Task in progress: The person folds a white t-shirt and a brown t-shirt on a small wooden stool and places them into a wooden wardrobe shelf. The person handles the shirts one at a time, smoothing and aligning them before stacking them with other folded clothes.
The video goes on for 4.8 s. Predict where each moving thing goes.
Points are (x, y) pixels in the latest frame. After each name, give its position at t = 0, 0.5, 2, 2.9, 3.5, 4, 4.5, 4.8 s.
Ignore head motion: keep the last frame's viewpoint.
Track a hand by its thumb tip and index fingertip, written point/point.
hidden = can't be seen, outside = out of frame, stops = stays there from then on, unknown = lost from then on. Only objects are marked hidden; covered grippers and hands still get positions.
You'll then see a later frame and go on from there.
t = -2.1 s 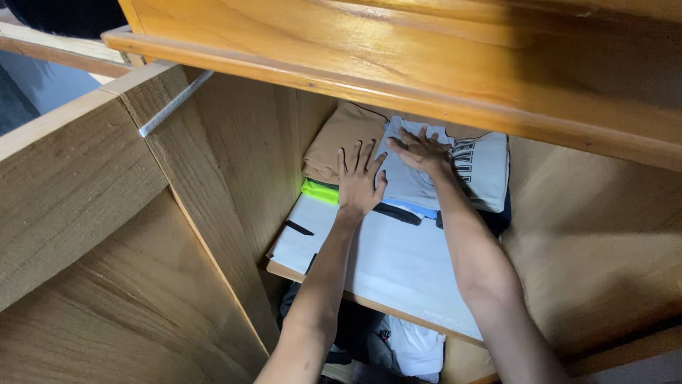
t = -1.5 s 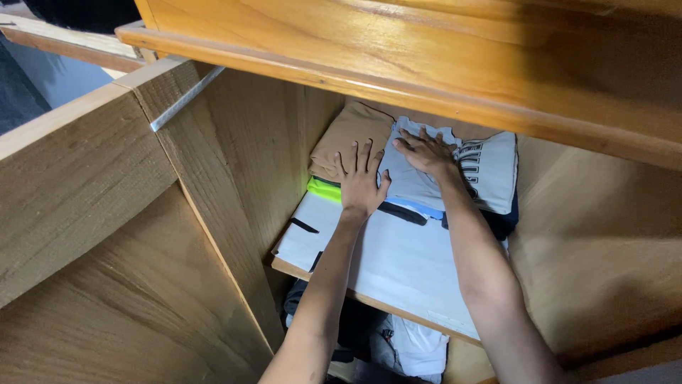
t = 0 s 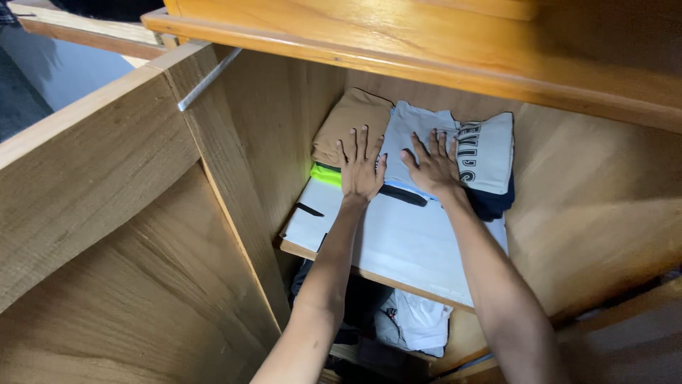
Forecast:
left hand: (385, 155)/(382, 136) (371, 149)/(367, 130) (371, 118)/(360, 106) (359, 184)/(350, 154) (362, 196)/(347, 171) (359, 214)/(345, 188) (365, 253)/(356, 225) (357, 302)/(365, 267)
right hand: (401, 149)/(413, 135) (399, 157)/(409, 139) (393, 157)/(402, 139) (451, 140)/(468, 127) (463, 155)/(481, 142) (446, 197)/(463, 178) (420, 246)/(426, 224) (436, 328)/(434, 300)

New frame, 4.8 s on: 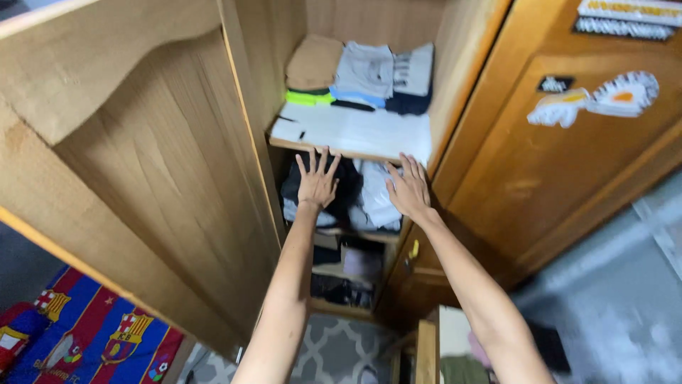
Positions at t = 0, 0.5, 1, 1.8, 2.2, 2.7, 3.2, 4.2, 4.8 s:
left hand: (336, 179)/(339, 154) (337, 274)/(347, 242) (368, 327)/(381, 292) (376, 383)/(388, 360) outside outside outside outside outside
right hand: (387, 178)/(385, 165) (440, 364)/(442, 351) outside outside outside outside outside/(526, 383) outside (538, 355)/(510, 348)

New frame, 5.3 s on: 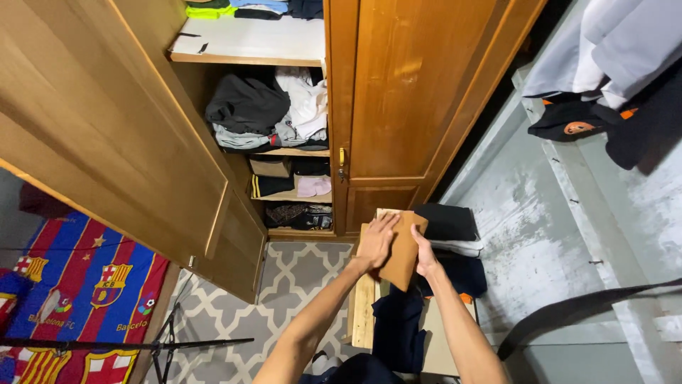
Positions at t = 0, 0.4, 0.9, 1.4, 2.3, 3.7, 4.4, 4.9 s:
folded brown t-shirt: (399, 249) (399, 236) (384, 241) (385, 237) (397, 250) (379, 234) (378, 230) (383, 221)
left hand: (390, 230)/(399, 215) (345, 227)/(364, 231) (352, 218)/(379, 229) (380, 224)/(383, 222) (348, 220)/(351, 213) (373, 222)/(372, 200) (352, 214)/(350, 203) (383, 242)/(375, 217)
right hand: (408, 221)/(398, 224) (393, 234)/(397, 223) (406, 255)/(393, 255) (413, 234)/(417, 229) (404, 226)/(406, 219) (370, 211)/(370, 212) (378, 208)/(376, 208) (385, 199)/(389, 204)

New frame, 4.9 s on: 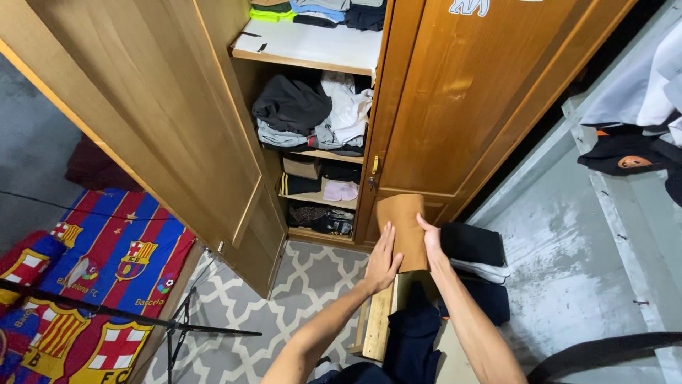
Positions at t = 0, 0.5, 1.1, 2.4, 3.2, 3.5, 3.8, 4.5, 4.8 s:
folded brown t-shirt: (404, 231) (412, 237) (426, 240) (453, 247) (463, 249) (478, 248) (481, 246) (471, 246) (453, 256)
left hand: (401, 253)/(396, 227) (393, 244)/(389, 223) (428, 271)/(427, 242) (435, 270)/(438, 245) (428, 266)/(437, 243) (445, 259)/(457, 237) (463, 269)/(476, 242) (437, 258)/(440, 239) (408, 230)/(424, 248)
right hand: (408, 210)/(410, 216) (428, 216)/(424, 217) (439, 231)/(434, 230) (461, 238)/(448, 238) (479, 244)/(462, 239) (490, 243)/(472, 237) (498, 243)/(480, 236) (484, 242)/(472, 238) (470, 248)/(465, 247)

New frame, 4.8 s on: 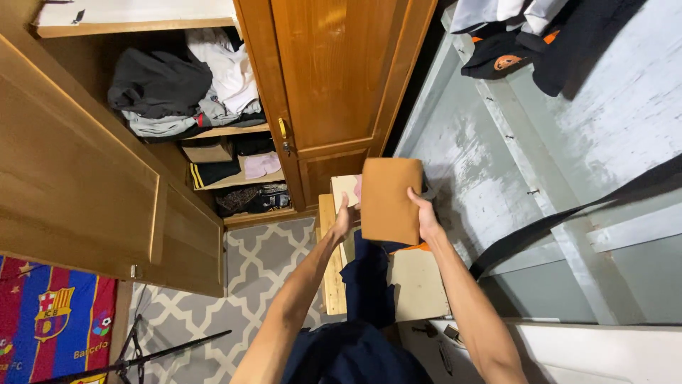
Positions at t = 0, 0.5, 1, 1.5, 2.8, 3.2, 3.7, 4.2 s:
folded brown t-shirt: (391, 201) (372, 212) (361, 208) (357, 223) (339, 240) (334, 241) (326, 252) (323, 262)
left hand: (344, 188)/(367, 200) (369, 180)/(359, 195) (346, 180)/(344, 196) (361, 194)/(344, 208) (323, 204)/(330, 220) (315, 208)/(325, 218) (332, 254)/(333, 235) (328, 258)/(332, 241)
right hand: (403, 189)/(400, 189) (396, 198)/(407, 180) (401, 246)/(408, 224) (378, 206)/(376, 187) (352, 241)/(346, 218) (351, 245)/(344, 220) (348, 236)/(329, 226) (355, 231)/(326, 229)

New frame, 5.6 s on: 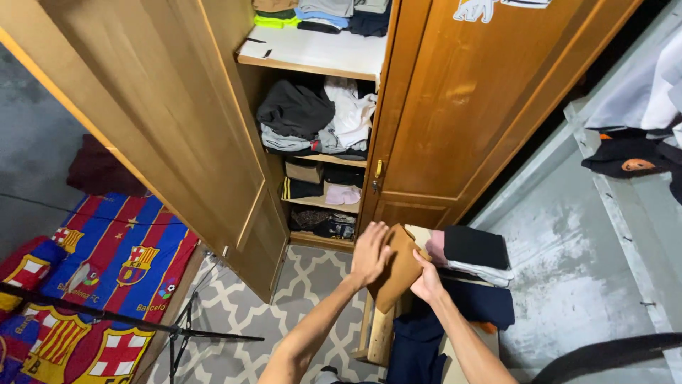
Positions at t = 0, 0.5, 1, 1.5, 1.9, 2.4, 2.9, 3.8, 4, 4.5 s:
folded brown t-shirt: (396, 268) (391, 254) (397, 241) (405, 241) (406, 255) (415, 245) (426, 242) stops
left hand: (387, 245)/(388, 227) (364, 240)/(363, 227) (379, 241)/(378, 223) (380, 231)/(375, 228) (383, 232)/(377, 232) (380, 236)/(380, 235) (381, 250)/(373, 237) (398, 267)/(392, 246) (387, 266)/(382, 237) (383, 268)/(385, 236)
right hand: (410, 247)/(404, 247) (413, 234)/(405, 233) (421, 225)/(412, 223) (444, 230)/(430, 226) (414, 253)/(415, 250) (418, 234)/(415, 237) (436, 232)/(432, 239) (433, 232)/(432, 238) stops

